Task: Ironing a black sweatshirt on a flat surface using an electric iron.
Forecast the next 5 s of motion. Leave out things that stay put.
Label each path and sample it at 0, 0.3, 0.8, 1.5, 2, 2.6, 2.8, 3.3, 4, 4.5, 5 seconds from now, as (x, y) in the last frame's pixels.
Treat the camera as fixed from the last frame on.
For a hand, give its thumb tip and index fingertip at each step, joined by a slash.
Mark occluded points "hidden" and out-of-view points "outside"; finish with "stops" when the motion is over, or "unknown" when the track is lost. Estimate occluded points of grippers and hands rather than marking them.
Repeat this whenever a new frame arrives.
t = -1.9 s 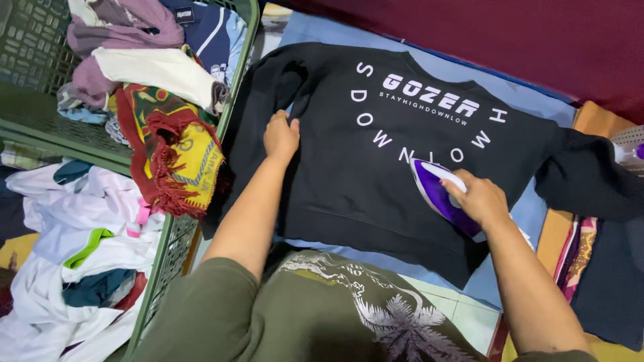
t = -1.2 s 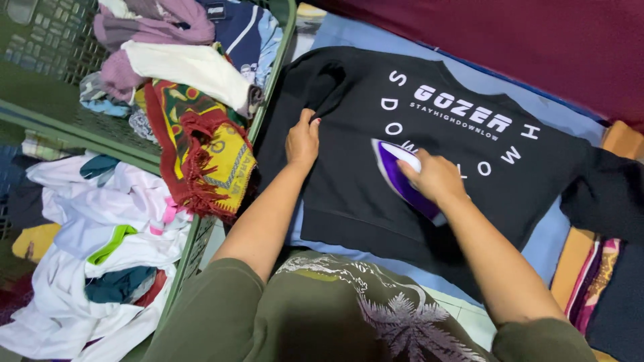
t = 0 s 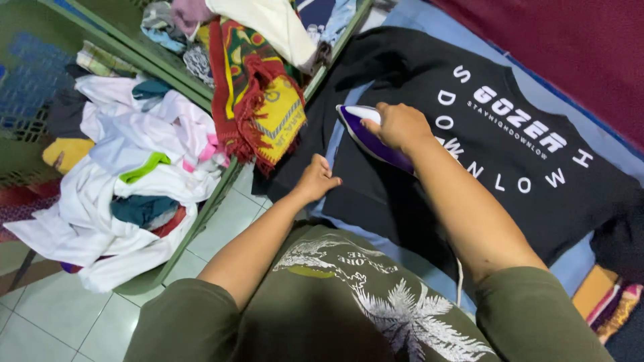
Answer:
purple and white electric iron: (377, 138) (363, 166) (414, 162) (420, 174) (432, 200) (553, 229) (508, 217) (519, 229) (555, 247) (542, 224) (539, 256)
left hand: (340, 181)/(325, 166) (335, 177)/(321, 168) (330, 177)/(317, 169) (391, 219)/(390, 216) (390, 231)/(392, 225) (454, 252)/(459, 250) (455, 260)/(456, 253) (447, 205)/(444, 158) (446, 214)/(438, 158) (421, 256)/(440, 233) (427, 222)/(436, 220)
right hand: (363, 122)/(379, 114) (350, 163)/(365, 150) (402, 153)/(415, 139) (407, 168)/(419, 154) (421, 199)/(430, 182) (548, 216)/(562, 214) (500, 215)/(509, 203) (513, 215)/(526, 213) (553, 236)/(567, 236) (538, 204)/(553, 207) (534, 247)/(549, 239)

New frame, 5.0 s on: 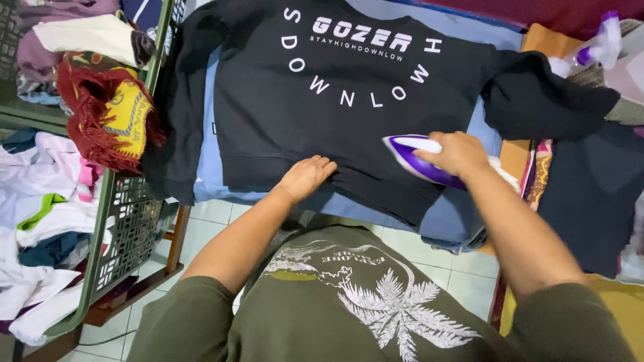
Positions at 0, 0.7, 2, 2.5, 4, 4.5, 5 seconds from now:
black sweatshirt with white lettering: (344, 109) (352, 96) (350, 92) (348, 96) (355, 110) (367, 110) (381, 117)
purple and white electric iron: (428, 160) (411, 143) (249, 86) (416, 146) (493, 180) (499, 169) (499, 169)
left hand: (322, 175)/(329, 169) (248, 126)/(218, 112) (232, 119)/(226, 124) (231, 120)/(228, 125) (333, 108)/(331, 103) (332, 48)/(328, 33) (367, 129)/(380, 105)
right hand: (417, 155)/(432, 141) (398, 142)/(412, 127) (224, 76)/(242, 67) (397, 126)/(416, 128) (494, 128)/(520, 123) (394, 79)/(401, 83) (362, 78)/(378, 43)

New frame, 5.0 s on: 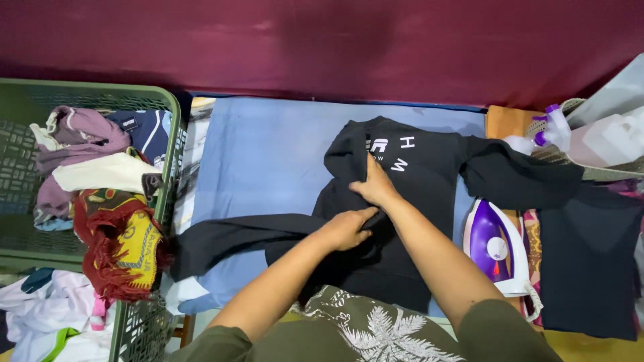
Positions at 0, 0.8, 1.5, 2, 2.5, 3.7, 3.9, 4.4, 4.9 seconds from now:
black sweatshirt with white lettering: (377, 211) (355, 252) (351, 285) (374, 258) (367, 223) (353, 201) (361, 202) stops
left hand: (365, 230)/(374, 206) (318, 256)/(323, 239) (289, 196)/(294, 185) (250, 193)/(247, 185) (241, 167)/(236, 150) (303, 278)/(311, 224) (291, 283)/(310, 233) (229, 201)/(235, 187) (239, 197)/(238, 198)
right hand: (353, 182)/(362, 151) (307, 253)/(297, 249) (371, 352)/(349, 312) (555, 196)/(554, 180) (552, 140)/(552, 125) (427, 259)/(442, 253) (441, 243)/(446, 231) (375, 276)/(369, 259) (365, 311)/(356, 272)

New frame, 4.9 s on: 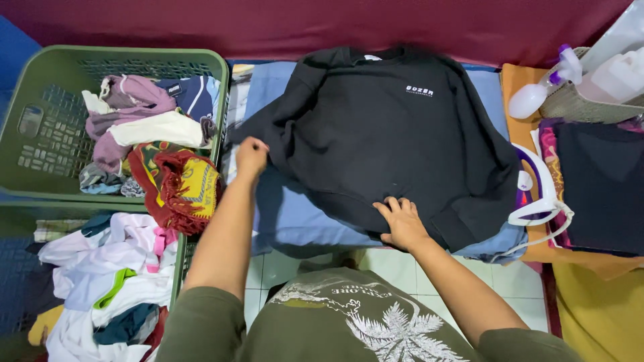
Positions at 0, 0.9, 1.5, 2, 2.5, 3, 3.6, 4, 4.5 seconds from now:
black sweatshirt with white lettering: (380, 143) (374, 139) (367, 160) (363, 170) (358, 160) (354, 160) (357, 152) (350, 159) (356, 148)
left hand: (265, 146)/(265, 148) (271, 165)/(268, 164) (269, 216)/(273, 208) (282, 181)/(266, 172) (265, 78)/(263, 70) (271, 48)/(267, 43) (323, 81)/(312, 56) (329, 116)/(324, 93) (365, 148)/(366, 125)
right hand: (384, 240)/(375, 205) (428, 228)/(411, 204) (444, 245)/(434, 242) (426, 187)/(425, 185) (448, 66)/(452, 69) (422, 64)/(424, 57) (406, 65)/(409, 44) (448, 93)/(464, 81) (496, 115)/(501, 111)

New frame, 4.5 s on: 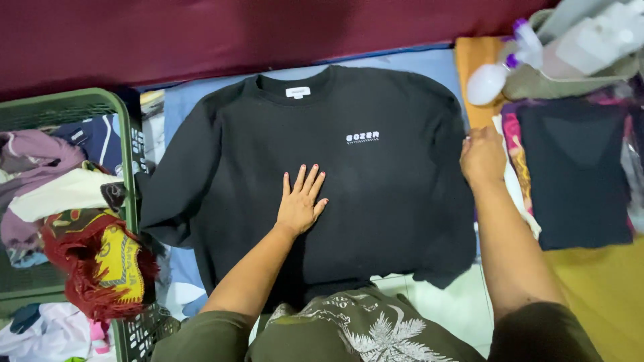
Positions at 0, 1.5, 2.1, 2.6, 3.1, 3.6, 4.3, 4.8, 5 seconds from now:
black sweatshirt with white lettering: (317, 186) (313, 191) (313, 191) (313, 191) (313, 191) (313, 191) (315, 187) (292, 192) (282, 194)
purple and white electric iron: (495, 176) (380, 102) (384, 154) (383, 128) (397, 107) (362, 181) (318, 140) (321, 136) (321, 134)
left hand: (327, 201)/(322, 173) (308, 197)/(282, 172) (308, 197)/(283, 171) (308, 196)/(283, 170) (304, 198)/(280, 172) (301, 201)/(278, 174) (197, 220)/(165, 244) (128, 210)/(109, 192) (72, 190)/(56, 166)
right hand: (466, 140)/(470, 133) (361, 78)/(380, 71) (366, 134)/(383, 126) (363, 107)/(379, 98) (377, 82)/(398, 80) (325, 171)/(343, 164) (275, 135)/(294, 125) (277, 133)/(297, 123) (280, 132)/(300, 122)

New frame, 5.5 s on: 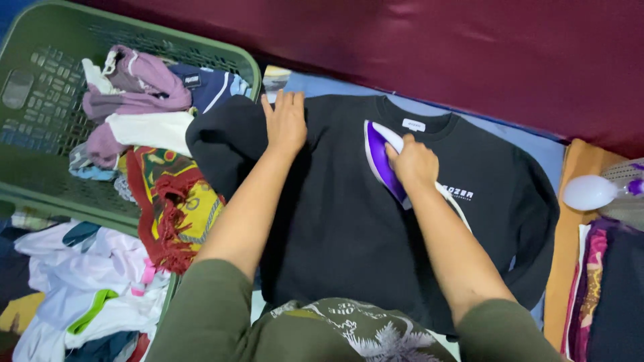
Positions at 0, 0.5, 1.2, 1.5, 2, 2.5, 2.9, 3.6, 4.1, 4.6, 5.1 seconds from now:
black sweatshirt with white lettering: (382, 216) (387, 213) (393, 224) (393, 224) (393, 224) (393, 224) (393, 224) (396, 225) (396, 221) (402, 227) (399, 223)
purple and white electric iron: (390, 162) (380, 176) (370, 178) (359, 163) (348, 151) (385, 133) (363, 200) (335, 162) (329, 270) (331, 221) (308, 271)
left hand: (299, 112)/(299, 94) (292, 83)/(290, 79) (326, 161)/(303, 129) (318, 156)/(306, 131) (333, 197)/(319, 167) (333, 196)/(320, 167) (311, 214)/(306, 190) (275, 259)/(270, 261) (275, 260)/(270, 263) (273, 281)/(272, 283) (273, 286)/(273, 286)
right hand: (386, 145)/(406, 145) (376, 174)/(394, 167) (372, 179)/(384, 164) (359, 159)/(375, 152) (343, 142)/(356, 133) (380, 119)/(399, 113) (360, 197)/(370, 182) (327, 147)/(345, 138) (325, 271)/(336, 252) (319, 212)/(333, 199) (299, 268)/(307, 251)

